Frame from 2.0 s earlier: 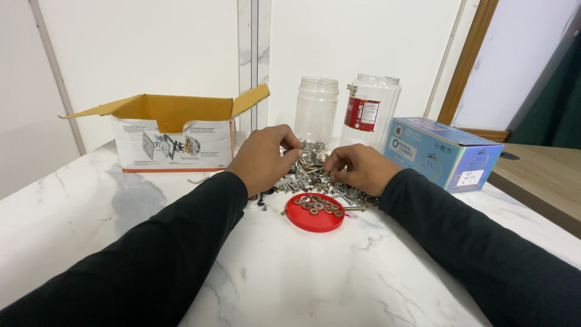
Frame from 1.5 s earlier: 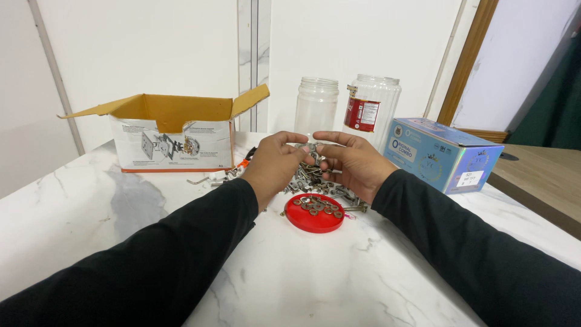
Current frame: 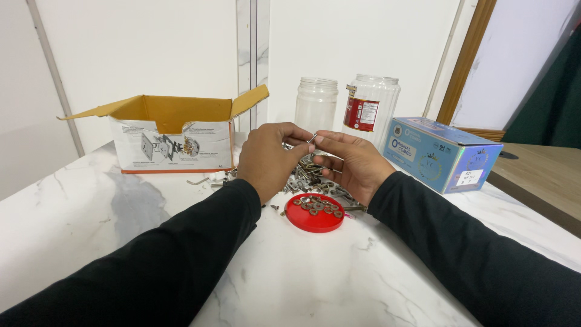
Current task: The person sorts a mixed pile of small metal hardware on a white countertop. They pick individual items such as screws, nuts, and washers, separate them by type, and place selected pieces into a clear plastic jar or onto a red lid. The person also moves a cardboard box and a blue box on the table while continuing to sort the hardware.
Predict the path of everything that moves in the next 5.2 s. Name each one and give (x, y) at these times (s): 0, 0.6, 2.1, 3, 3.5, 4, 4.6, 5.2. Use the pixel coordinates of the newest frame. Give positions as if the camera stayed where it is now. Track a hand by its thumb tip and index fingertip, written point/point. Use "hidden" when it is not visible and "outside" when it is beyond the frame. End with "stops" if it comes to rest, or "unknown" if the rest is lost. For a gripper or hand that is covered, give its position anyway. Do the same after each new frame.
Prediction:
small silver bolt: (312, 140) (312, 142) (381, 73) hidden hidden hidden hidden hidden
long silver bolt: (354, 209) (354, 209) (354, 209) (351, 209) (341, 189) (337, 185) (338, 181) (339, 170)
left hand: (310, 146)/(308, 142) (314, 148)/(311, 142) (297, 150)/(300, 147) (289, 220)/(296, 172) (284, 216)/(289, 178) (286, 186)/(281, 173) (287, 176)/(285, 170) (288, 172)/(287, 169)
right hand: (320, 140)/(314, 137) (319, 142)/(314, 138) (388, 74)/(388, 68) (359, 218)/(351, 204) (344, 195)/(344, 191) (341, 191)/(337, 186) (339, 187)/(337, 183) (342, 167)/(339, 167)

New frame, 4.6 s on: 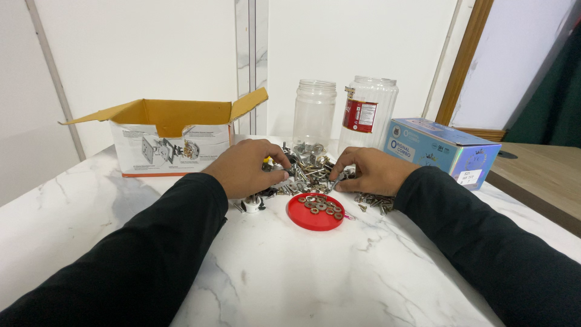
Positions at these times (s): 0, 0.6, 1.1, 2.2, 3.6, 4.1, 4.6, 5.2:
long silver bolt: (336, 183) (337, 171) (315, 163) (295, 141) hidden hidden hidden hidden
left hand: (285, 178)/(282, 172) (286, 174)/(285, 171) (309, 173)/(308, 169) (295, 141)/(284, 138) (301, 176)/(302, 172) (307, 178)/(309, 176) (293, 181)/(310, 174) (296, 185)/(305, 182)
right hand: (337, 188)/(335, 184) (339, 169)/(337, 168) (315, 167)/(314, 161) (317, 149)/(299, 137) (373, 102)/(375, 88) (350, 193)/(351, 189) (329, 185)/(321, 180) (327, 184)/(313, 176)

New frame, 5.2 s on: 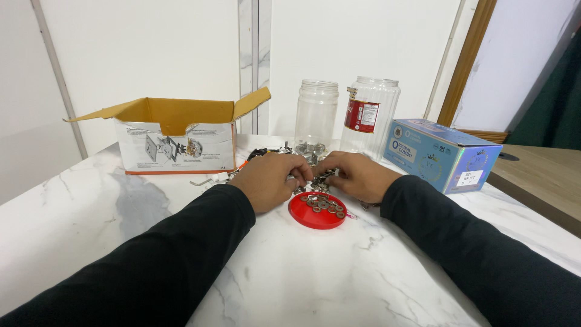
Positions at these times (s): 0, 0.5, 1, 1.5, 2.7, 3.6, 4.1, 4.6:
small dark screw: hidden hidden hidden hidden (308, 169) (307, 153) (293, 138) (337, 88)
left hand: (297, 184)/(306, 181) (297, 183)/(304, 181) (299, 183)/(304, 181) (301, 181)/(304, 178) (304, 170)/(298, 167) (307, 169)/(305, 163) (299, 148)/(293, 147) (300, 150)/(293, 151)
right hand: (327, 183)/(314, 176) (326, 187)/(322, 182) (327, 188)/(323, 183) (327, 187)/(324, 181) (314, 173)/(313, 170) (314, 157)/(314, 152) (309, 155)/(292, 143) (353, 112)/(339, 85)

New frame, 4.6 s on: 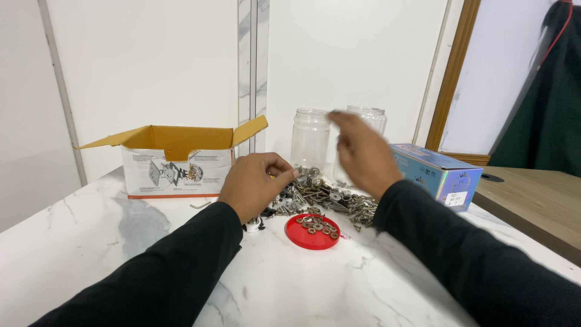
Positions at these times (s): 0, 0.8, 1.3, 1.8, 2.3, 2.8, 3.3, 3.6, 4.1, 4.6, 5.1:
short silver screw: hidden hidden hidden hidden hidden hidden hidden hidden (321, 190) (301, 181) (299, 176)
left hand: (295, 173)/(288, 175) (299, 185)/(292, 185) (303, 202)/(298, 200) (301, 204)/(298, 201) (301, 202)/(298, 200) (301, 202)/(298, 200) (301, 203)/(298, 201) (301, 202)/(298, 201) (302, 203)/(299, 198) (308, 195)/(302, 182) (298, 189)/(304, 151)
right hand: (342, 140)/(329, 116) (367, 126)/(363, 103) (336, 182)/(333, 175) (327, 211)/(315, 204) (331, 193)/(318, 177) (332, 202)/(319, 191) (337, 203)/(326, 187) (333, 205)/(326, 190) (323, 193)/(316, 182) (304, 179)/(298, 179) (300, 181)/(301, 172)

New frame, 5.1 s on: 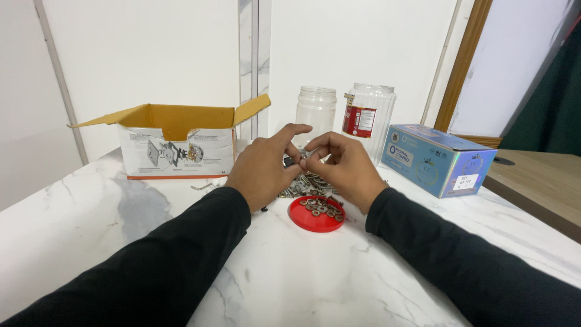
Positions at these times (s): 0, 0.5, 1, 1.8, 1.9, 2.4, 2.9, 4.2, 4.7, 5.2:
silver bolt with wide head: hidden hidden hidden hidden hidden (337, 193) (340, 191) (323, 170) (317, 162) (307, 153)
left hand: (303, 169)/(309, 129) (299, 162)/(298, 101) (297, 163)/(297, 148) (306, 189)/(304, 184) (306, 194)/(308, 186) (297, 195)/(308, 194) (299, 192)/(306, 193) (306, 186)/(310, 172) (314, 173)/(312, 170) (306, 163)/(311, 173)
right hand: (305, 161)/(306, 152) (307, 159)/(304, 154) (394, 77)/(398, 73) (341, 162)/(339, 156) (337, 173)/(334, 168) (339, 196)/(333, 192) (347, 199)/(332, 195) (332, 172)/(327, 174) (325, 156)/(318, 158) (314, 158)/(307, 152)

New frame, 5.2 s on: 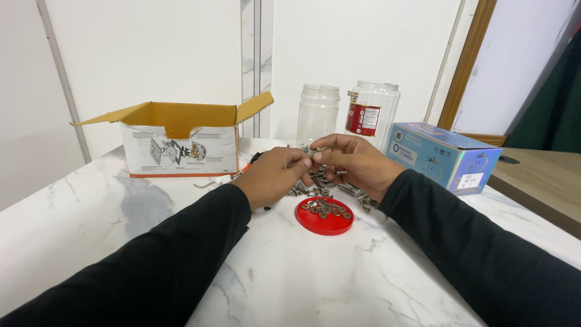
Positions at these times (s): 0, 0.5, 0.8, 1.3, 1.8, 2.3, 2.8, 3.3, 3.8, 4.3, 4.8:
silver bolt with wide head: (310, 152) (298, 139) (316, 126) (348, 103) (388, 76) hidden hidden hidden hidden hidden hidden
left hand: (309, 162)/(314, 172) (296, 149)/(295, 154) (301, 150)/(300, 158) (302, 157)/(300, 155) (307, 171)/(303, 171) (308, 175)/(304, 174) (307, 187)/(307, 183) (303, 191)/(307, 187) (303, 194)/(300, 191) (296, 188)/(301, 190) (303, 194)/(301, 192)
right hand: (317, 157)/(311, 151) (311, 153)/(308, 134) (312, 159)/(298, 139) (352, 123)/(349, 95) (378, 103)/(389, 75) (375, 108)/(382, 83) (352, 129)/(350, 122) (325, 181)/(313, 170) (321, 184)/(310, 177) stops

